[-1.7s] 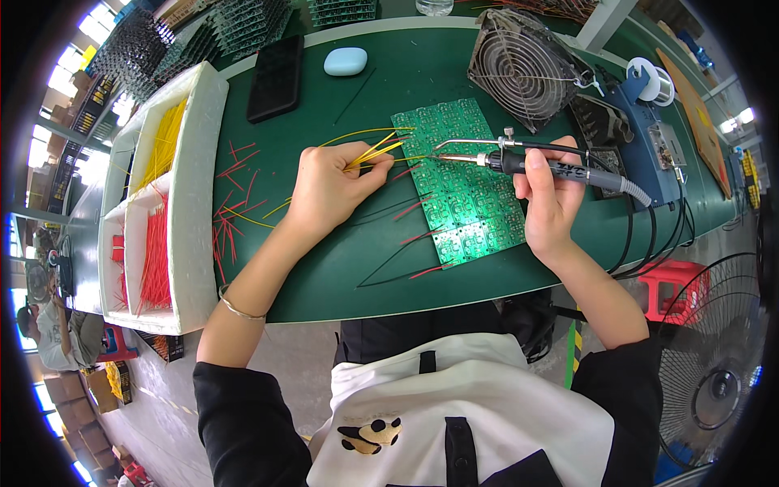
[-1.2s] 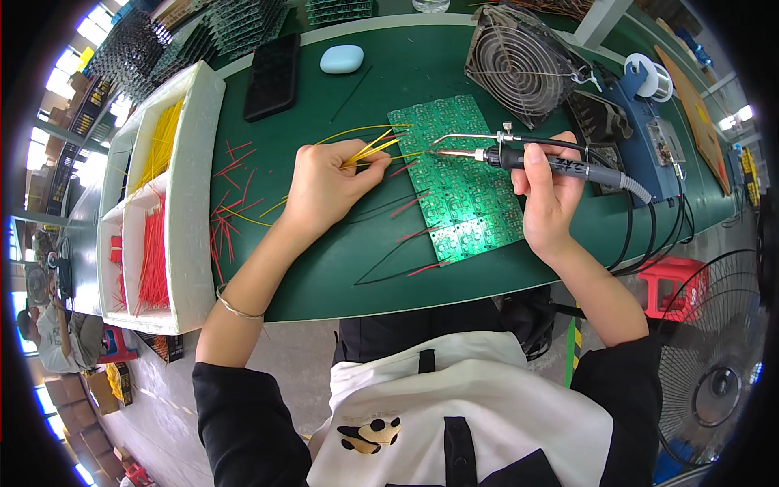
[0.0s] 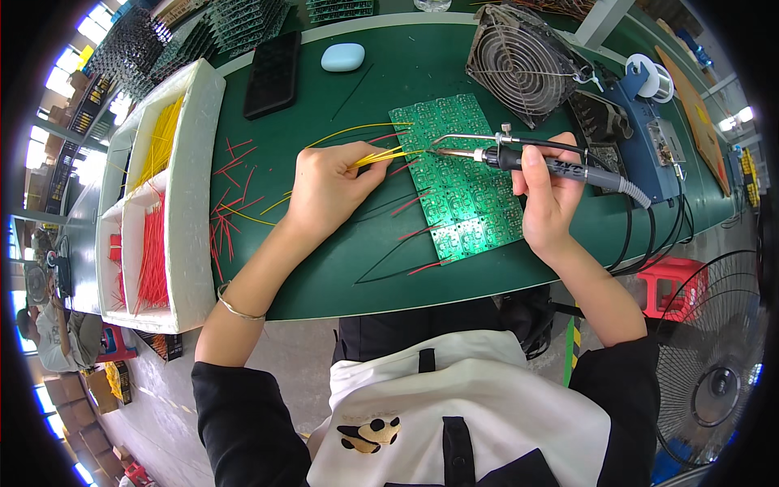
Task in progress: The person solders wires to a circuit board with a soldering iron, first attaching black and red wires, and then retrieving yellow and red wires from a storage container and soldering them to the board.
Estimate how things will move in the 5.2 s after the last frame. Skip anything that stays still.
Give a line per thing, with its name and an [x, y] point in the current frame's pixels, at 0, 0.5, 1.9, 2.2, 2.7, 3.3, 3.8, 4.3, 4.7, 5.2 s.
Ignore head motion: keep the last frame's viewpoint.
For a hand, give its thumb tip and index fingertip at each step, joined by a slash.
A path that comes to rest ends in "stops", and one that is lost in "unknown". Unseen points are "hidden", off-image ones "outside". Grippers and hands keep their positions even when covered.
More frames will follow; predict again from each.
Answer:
soldering iron: [533, 163] [533, 163] hidden [534, 163] [537, 162] [541, 161] [557, 195] [550, 212] [549, 212] [544, 210]
bunch of yellow wires: [365, 159] [366, 160] [370, 168] [371, 168] [371, 167] [344, 148] [365, 184] [372, 188] stops
left hand: [383, 160]/[380, 154] [381, 160]/[383, 149] [380, 169]/[385, 152] [379, 169]/[385, 151] [380, 169]/[385, 152] [363, 150]/[358, 139] [389, 180]/[380, 181] [393, 187]/[393, 185] stops

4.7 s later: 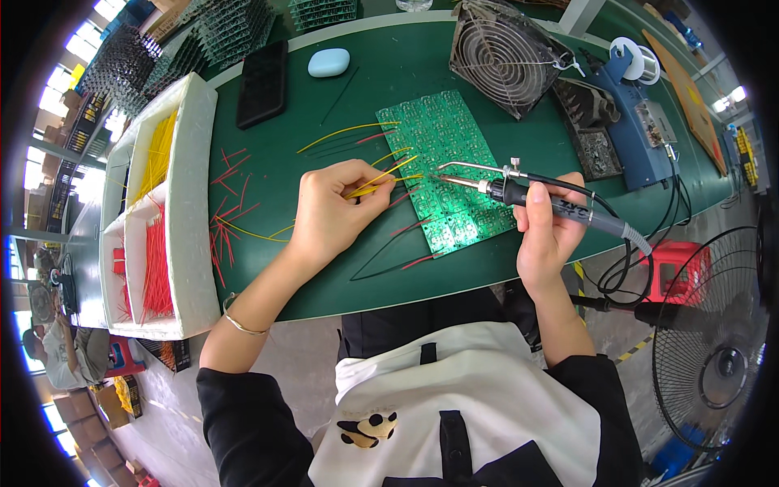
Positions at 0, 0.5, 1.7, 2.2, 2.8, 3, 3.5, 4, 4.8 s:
soldering iron: [537, 200] [532, 197] [529, 201] [545, 201] [557, 222] [559, 220] [552, 229] stops
bunch of yellow wires: [362, 190] [361, 191] [360, 194] [354, 189] [284, 213] [365, 220] [380, 223] [383, 224] [389, 228]
left hand: [383, 187]/[383, 185] [382, 188]/[382, 187] [383, 189]/[382, 188] [382, 182]/[381, 180] [309, 213]/[308, 204] [387, 220]/[387, 210] [396, 223]/[396, 213] stops
right hand: [533, 188]/[537, 193] [530, 187]/[530, 191] [526, 190]/[527, 194] [545, 188]/[546, 194] [559, 210]/[558, 217] [559, 207]/[562, 216] [552, 214]/[558, 226] stops

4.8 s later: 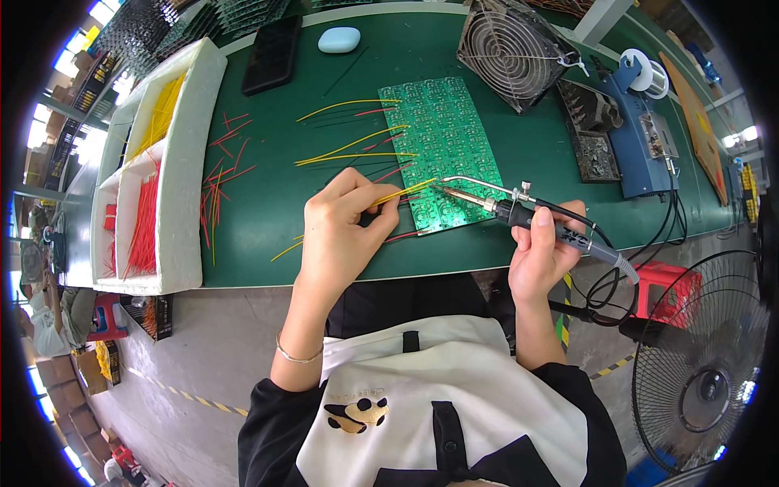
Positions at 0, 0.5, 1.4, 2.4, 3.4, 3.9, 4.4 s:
soldering iron: [539, 223] [539, 223] [535, 221] [564, 233] [549, 258] stops
bunch of yellow wires: [379, 202] [379, 203] [378, 204] [286, 226] [376, 228] [391, 219] [387, 229]
left hand: [389, 202]/[392, 190] [391, 204]/[394, 192] [391, 204]/[393, 195] [298, 226]/[299, 218] [399, 224]/[394, 212] [395, 227]/[396, 219] [403, 231]/[408, 218]
right hand: [539, 208]/[544, 222] [539, 212]/[544, 220] [531, 209]/[539, 221] [565, 220]/[567, 221] [549, 249]/[552, 251] stops

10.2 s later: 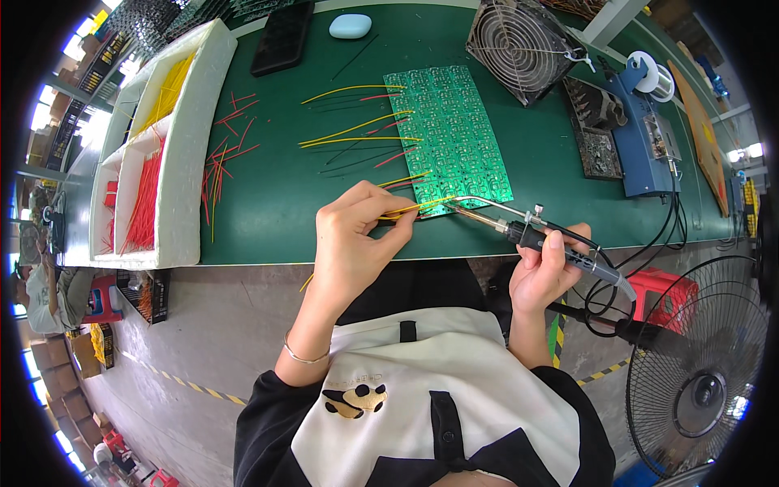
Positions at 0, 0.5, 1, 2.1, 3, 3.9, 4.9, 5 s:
soldering iron: [549, 243] [558, 244] [564, 236] [552, 226] [555, 225] [543, 58] [526, 94] [523, 95]
bunch of yellow wires: [389, 213] [391, 211] [318, 232] hidden hidden hidden hidden hidden
bunch of red wires: hidden hidden hidden hidden [108, 155] [334, 33] [348, 71] [357, 78]
left hand: [407, 216]/[409, 202] [409, 211]/[412, 198] [330, 232]/[329, 222] [161, 172]/[153, 175] [113, 160]/[116, 157] [327, 33]/[326, 40] [366, 90]/[366, 88] [370, 97]/[369, 92]
right hand: [556, 231]/[552, 239] [565, 230]/[560, 238] [576, 225]/[566, 225] [561, 215]/[561, 225] [562, 211]/[559, 223] [537, 48]/[533, 54] [521, 78]/[513, 85] [519, 83]/[512, 90]

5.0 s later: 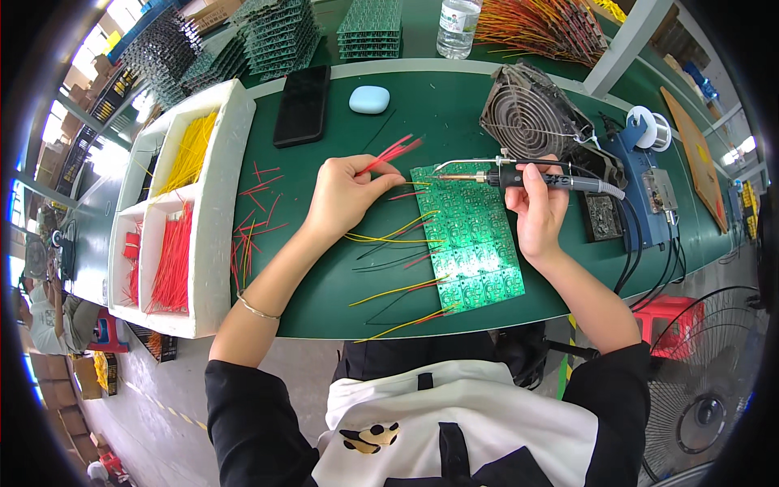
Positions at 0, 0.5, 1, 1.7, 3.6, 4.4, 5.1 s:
soldering iron: [533, 178] [534, 182] [534, 186] [531, 186] [527, 183] [534, 185] [554, 195]
bunch of red wires: [379, 158] [356, 147] [375, 155] [355, 142] [381, 184] [382, 182] [368, 146]
left hand: [392, 178]/[390, 172] [377, 152]/[380, 155] [391, 161]/[393, 154] [372, 152]/[374, 143] [386, 188]/[394, 180] [388, 187]/[396, 179] [360, 160]/[366, 148]
right hand: [530, 166]/[523, 171] [527, 167]/[528, 171] [529, 174]/[533, 177] [524, 172]/[528, 179] [520, 172]/[523, 179] [531, 170]/[527, 179] [552, 182]/[548, 191]

